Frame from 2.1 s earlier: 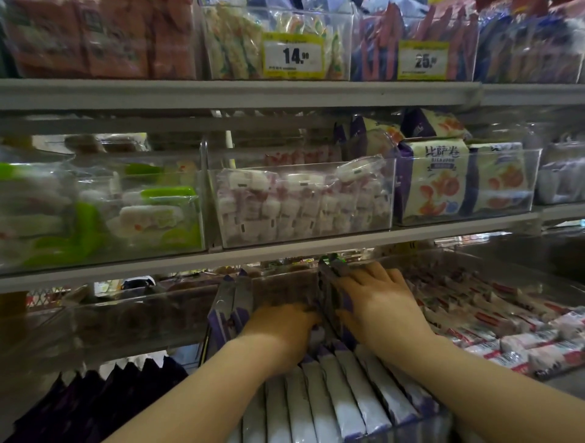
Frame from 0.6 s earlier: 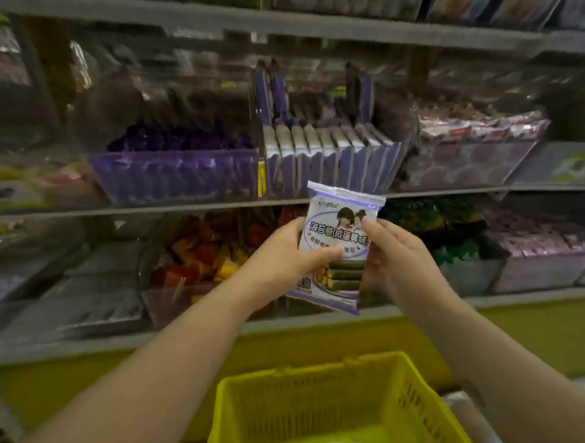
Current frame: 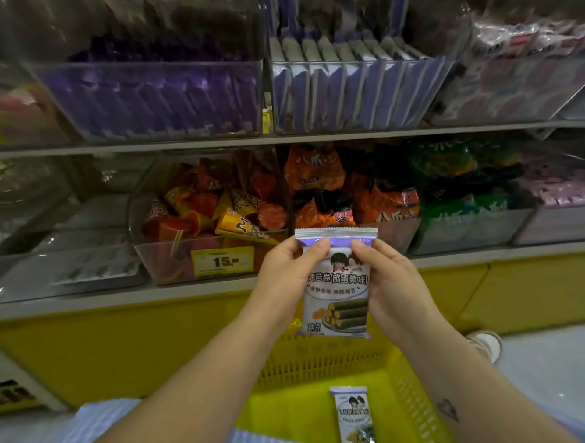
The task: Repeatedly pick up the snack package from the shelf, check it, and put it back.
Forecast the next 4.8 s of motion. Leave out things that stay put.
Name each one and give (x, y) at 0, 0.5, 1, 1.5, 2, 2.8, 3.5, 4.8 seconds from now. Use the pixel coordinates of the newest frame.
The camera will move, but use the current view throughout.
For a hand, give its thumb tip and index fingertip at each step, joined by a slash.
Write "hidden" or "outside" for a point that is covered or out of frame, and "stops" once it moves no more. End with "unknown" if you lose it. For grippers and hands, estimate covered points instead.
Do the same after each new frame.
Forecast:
white and purple seaweed roll packet: (335, 282) (332, 275) (338, 253) (332, 229) (316, 234) (319, 239) (318, 223) (304, 211)
left hand: (330, 240)/(333, 240) (306, 227)/(325, 227) (316, 247)/(332, 243) (313, 239)/(300, 207) (318, 241)/(321, 209) (307, 234)/(316, 210) (306, 230)/(314, 214) (315, 237)/(305, 205)
right hand: (350, 246)/(336, 243) (349, 240)/(327, 251) (353, 257)/(331, 265) (345, 241)/(332, 233) (330, 255)/(315, 223) (328, 275)/(345, 201) (354, 240)/(350, 217) (313, 222)/(299, 202)

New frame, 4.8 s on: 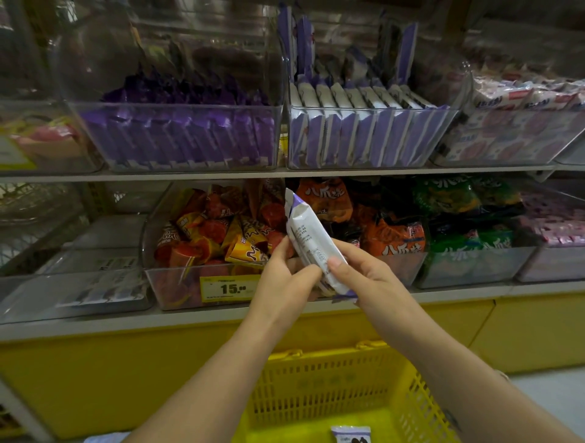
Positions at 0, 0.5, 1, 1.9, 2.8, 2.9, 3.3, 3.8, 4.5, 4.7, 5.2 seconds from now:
white and purple seaweed roll packet: (316, 245) (323, 262) (323, 204) (350, 66) (310, 56) stops
white and purple seaweed roll packet: (405, 52) (405, 52) (405, 52) (405, 52) (405, 52) (405, 52) (392, 42) (387, 36) (443, 108) (399, 171) (364, 310)
left hand: (326, 270)/(316, 237) (303, 246)/(318, 258) (332, 217)/(305, 169) (313, 50)/(319, 5) (309, 39)/(315, 21) (317, 46)/(320, 7) (326, 47)/(330, 18) (332, 44)/(336, 16) (433, 58)/(391, 59) (429, 129)/(403, 130) (381, 296)/(369, 272)
right hand: (326, 257)/(313, 236) (337, 272)/(317, 251) (359, 228)/(380, 165) (350, 34)/outside (314, 48)/(308, 16) (318, 52)/(313, 16) (386, 33)/outside (400, 27)/outside (507, 100)/(485, 81) (446, 195)/(431, 164) (393, 266)/(376, 269)

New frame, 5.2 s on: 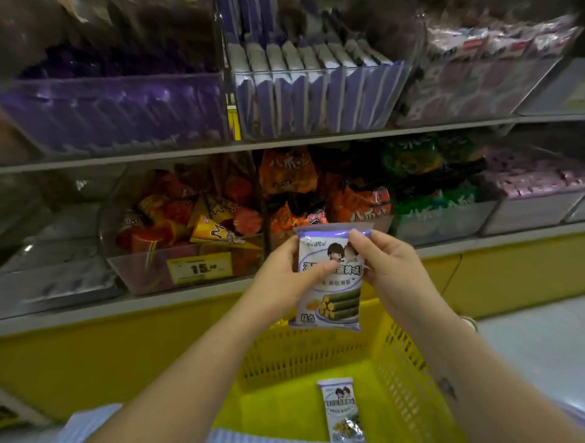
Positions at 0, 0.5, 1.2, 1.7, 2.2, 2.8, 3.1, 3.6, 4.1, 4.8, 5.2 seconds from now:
white and purple seaweed roll packet: (331, 277) (313, 292) (320, 272) (324, 258) (300, 250) (317, 250) (298, 224) (299, 228) (301, 239) (294, 235) (292, 235)
left hand: (339, 263)/(329, 241) (300, 251)/(305, 250) (293, 237)/(308, 239) (306, 271)/(313, 248) (313, 259)/(313, 229) (297, 236)/(304, 218) (267, 220)/(278, 209) (264, 216)/(265, 211) (279, 222)/(265, 215) (306, 256)/(260, 211) (269, 232)/(286, 229)
right hand: (348, 233)/(334, 238) (333, 252)/(314, 258) (321, 268)/(302, 276) (331, 245)/(307, 252) (319, 244)/(316, 224) (311, 241)/(320, 175) (325, 251)/(325, 198) (347, 226)/(338, 229) (342, 231)/(328, 237) (307, 256)/(305, 242) (310, 264)/(306, 247)

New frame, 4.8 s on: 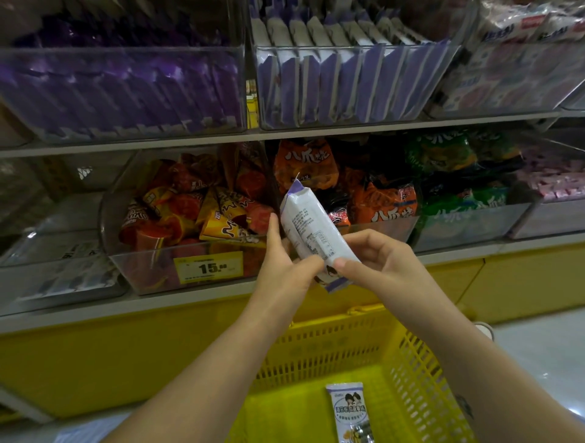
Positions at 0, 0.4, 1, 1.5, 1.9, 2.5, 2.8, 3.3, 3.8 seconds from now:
white and purple seaweed roll packet: (316, 236) (315, 237) (325, 207) outside outside outside outside stops
left hand: (329, 260)/(276, 207) (288, 232)/(308, 230) (333, 229)/(298, 163) outside outside outside outside stops
right hand: (332, 261)/(330, 244) (336, 271)/(332, 251) (333, 269)/(336, 195) outside outside outside outside (345, 12)/(360, 22) (343, 11)/(359, 15)

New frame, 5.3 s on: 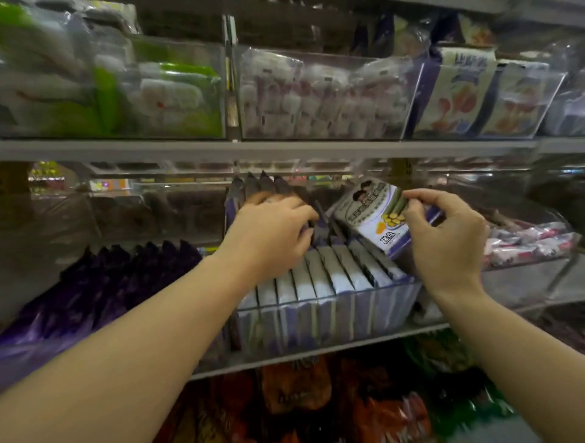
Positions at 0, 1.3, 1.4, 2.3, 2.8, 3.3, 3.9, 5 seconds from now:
white and purple seaweed roll packet: (379, 216) outside outside outside outside outside outside outside
left hand: (314, 224)/(321, 212) outside outside outside outside outside outside outside
right hand: (414, 201)/(405, 191) outside outside outside outside outside outside outside

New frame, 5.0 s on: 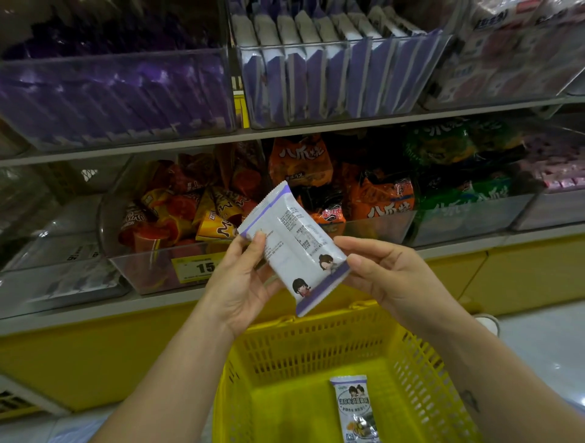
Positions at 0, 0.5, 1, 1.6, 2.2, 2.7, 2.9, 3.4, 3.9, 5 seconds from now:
white and purple seaweed roll packet: (294, 248) (287, 237) (282, 245) (305, 246) (293, 241) (318, 211) (332, 164) outside outside outside
left hand: (267, 237)/(273, 225) (263, 234)/(261, 216) (273, 233)/(253, 216) (285, 235)/(286, 224) (294, 260)/(274, 226) (308, 247)/(298, 211) (327, 201)/(302, 141) outside outside outside
right hand: (350, 261)/(332, 242) (360, 232)/(344, 244) (319, 278)/(318, 279) (326, 248)/(304, 243) (306, 265)/(289, 242) (344, 233)/(315, 217) (363, 190)/(370, 142) (425, 28)/outside outside outside

